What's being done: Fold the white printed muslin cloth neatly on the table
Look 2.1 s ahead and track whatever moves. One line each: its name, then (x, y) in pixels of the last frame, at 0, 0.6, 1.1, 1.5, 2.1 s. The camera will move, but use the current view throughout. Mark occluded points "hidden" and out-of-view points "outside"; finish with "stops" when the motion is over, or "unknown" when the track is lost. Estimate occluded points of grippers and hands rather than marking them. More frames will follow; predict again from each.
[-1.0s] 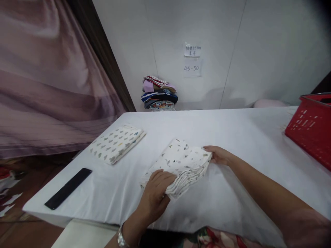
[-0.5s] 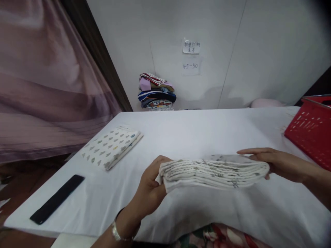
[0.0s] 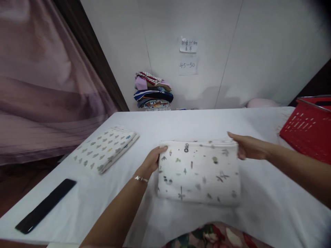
white printed muslin cloth: (199, 171) (193, 168) stops

